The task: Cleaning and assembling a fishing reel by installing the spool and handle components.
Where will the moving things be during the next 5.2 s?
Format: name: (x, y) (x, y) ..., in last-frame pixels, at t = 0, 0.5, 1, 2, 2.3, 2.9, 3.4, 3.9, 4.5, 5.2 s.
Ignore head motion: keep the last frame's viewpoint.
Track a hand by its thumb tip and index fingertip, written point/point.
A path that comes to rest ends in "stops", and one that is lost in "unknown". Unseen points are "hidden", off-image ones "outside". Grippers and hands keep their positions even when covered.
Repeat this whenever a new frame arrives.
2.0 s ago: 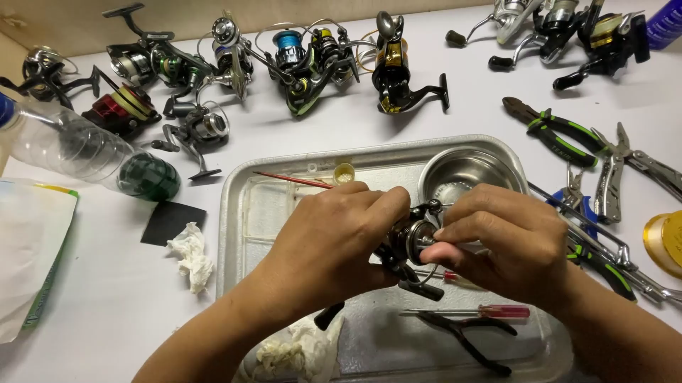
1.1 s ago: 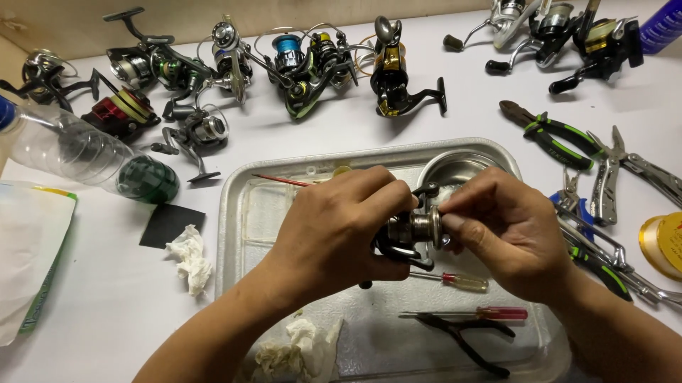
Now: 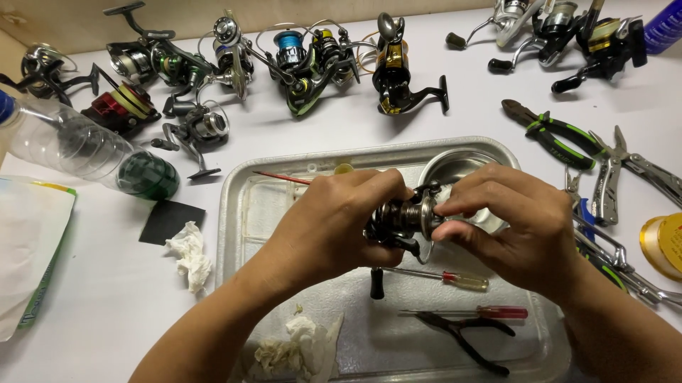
black and silver spinning reel: (400, 221) (399, 220) (401, 224) (399, 218) (402, 222) (413, 220) (382, 184) (400, 201) (403, 225) (384, 253)
left hand: (389, 252)/(395, 203) (387, 251)/(397, 202) (392, 252)/(398, 202) (404, 246)/(386, 201) (407, 251)/(389, 206) (401, 244)/(396, 203) (385, 173)/(376, 161) (377, 177)/(363, 148) (372, 275)/(370, 259) (324, 326)/(316, 326)
right hand: (434, 235)/(442, 211) (438, 236)/(437, 211) (439, 234)/(441, 210) (446, 219)/(438, 193) (451, 224)/(441, 194) (453, 195)/(463, 226) (470, 190)/(441, 180) (476, 216)/(462, 240) (449, 240)/(451, 266) (437, 308)/(437, 323)

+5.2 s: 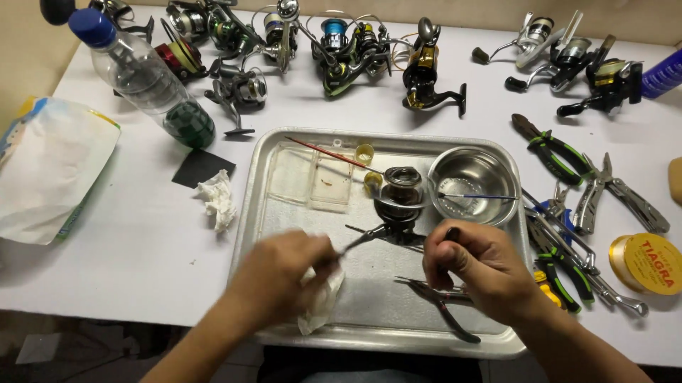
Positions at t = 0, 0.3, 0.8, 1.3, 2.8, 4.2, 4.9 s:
black and silver spinning reel: (400, 211) (382, 227) (372, 218) (384, 215) (388, 220) (394, 190) (417, 201)
left hand: (336, 267)/(330, 266) (291, 207)/(315, 203) (375, 228)/(389, 212) (390, 238)/(394, 210) (397, 241)/(378, 194) (303, 168)/(369, 178) (356, 236)/(370, 202)
right hand: (440, 250)/(435, 269) (422, 259)/(426, 283) (432, 247)/(411, 272) (419, 196)/(416, 182) (424, 190)/(435, 222) (460, 200)/(441, 216) (487, 191)/(470, 209)

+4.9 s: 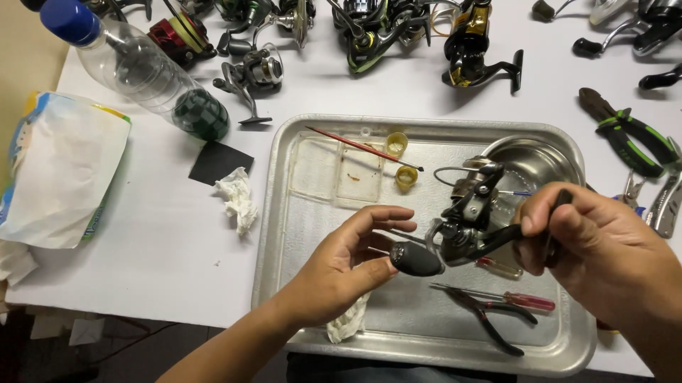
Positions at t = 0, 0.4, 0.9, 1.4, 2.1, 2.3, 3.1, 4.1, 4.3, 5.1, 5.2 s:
black and silver spinning reel: (467, 218) (445, 233) (434, 233) (430, 245) (424, 235) (419, 231) (446, 243) (424, 235) (428, 233) (419, 226) (419, 226)
crumpled white tissue: (237, 199) (237, 199) (237, 199) (237, 199) (237, 199) (237, 199) (237, 199) (321, 219) (387, 234) (399, 221) (398, 221)
left hand: (394, 264)/(409, 218) (404, 276)/(416, 242) (413, 271)/(403, 252) (417, 271)/(405, 241) (403, 260)/(392, 240) (395, 260)/(389, 231) (263, 244)/(284, 235) (317, 180)/(317, 177) (365, 204)/(380, 198) (384, 187)/(386, 181) (382, 187)/(385, 181)
right hand: (563, 217)/(534, 230) (531, 238)/(511, 258) (521, 255)/(509, 272) (485, 291)/(460, 295) (455, 305)/(434, 294) (475, 289)/(453, 277) (486, 270)/(468, 274) (432, 261)/(425, 271) (424, 263)/(419, 269) (406, 267)/(415, 259) (402, 267)/(409, 258)

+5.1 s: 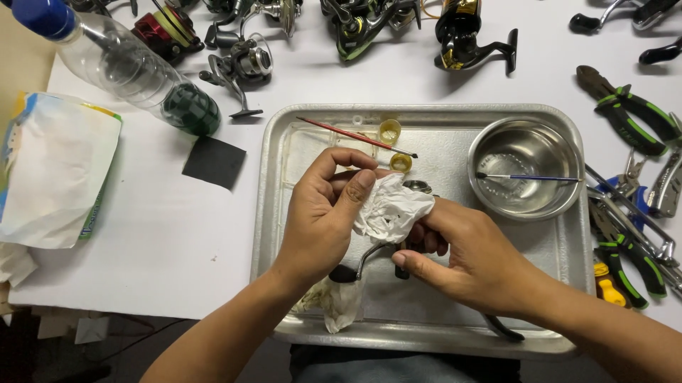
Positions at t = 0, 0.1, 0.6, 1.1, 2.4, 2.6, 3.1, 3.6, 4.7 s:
crumpled white tissue: (390, 209) (389, 208) (390, 208) (488, 75) (405, 223) (404, 223) hidden hidden hidden
left hand: (371, 174)/(374, 168) (370, 174)/(373, 168) (370, 172)/(378, 168) (486, 208)/(438, 89) (403, 242)/(399, 224) (406, 243)/(397, 227) (412, 254)/(408, 239) (481, 296)/(481, 243) (424, 189)/(446, 175)
right hand: (399, 256)/(408, 247) (395, 255)/(403, 246) (406, 218)/(402, 217) (467, 74)/(483, 102) (398, 251)/(407, 255) (399, 255)/(409, 258) (411, 266)/(419, 269) (416, 279)/(429, 282) (410, 222)/(406, 233)

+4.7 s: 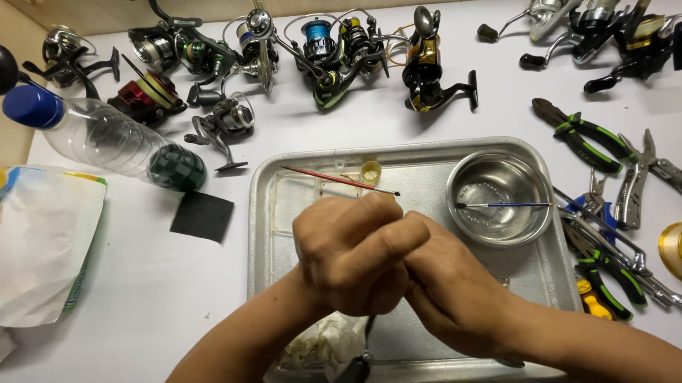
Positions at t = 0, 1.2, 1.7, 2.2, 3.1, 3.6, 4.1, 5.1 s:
black and silver spinning reel: hidden hidden hidden (340, 294) (358, 290) (367, 261) (366, 269) (377, 269)
crumpled white tissue: hidden hidden hidden hidden (380, 269) (388, 253) (385, 267) hidden
left hand: (399, 255)/(420, 233) (377, 222)/(392, 225) (420, 282)/(436, 269) (374, 209)/(389, 204) (358, 205)/(368, 205) (362, 175)/(362, 164) (356, 190)/(359, 187) (399, 223)/(409, 232)
right hand: (394, 273)/(392, 281) (385, 268)/(381, 285) (398, 275)/(392, 277) (398, 275)/(379, 254) (373, 286)/(357, 241) (389, 260)/(380, 222) (390, 284)/(380, 235) (393, 278)/(394, 272)

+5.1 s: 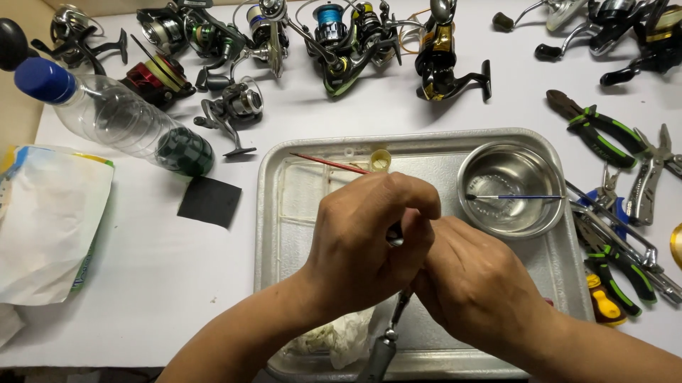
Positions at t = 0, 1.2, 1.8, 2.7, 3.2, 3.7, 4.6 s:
black and silver spinning reel: (396, 250) (382, 266) (379, 284) (416, 244) (425, 243) (423, 218) (418, 215)
crumpled white tissue: hidden (478, 238) (398, 267) (440, 208) (437, 181) (462, 171) (459, 204)
left hand: (421, 204)/(429, 214) (395, 185)/(364, 198) (405, 199)/(381, 222) (425, 173)/(407, 177) (401, 164)/(379, 150) (368, 145)/(337, 155) (405, 188)/(364, 201)
right hand: (408, 262)/(408, 257) (507, 238)/(468, 209) (403, 273)/(396, 268) (432, 212)/(424, 202) (440, 171)/(426, 190) (460, 195)/(454, 169) (442, 221)/(467, 206)

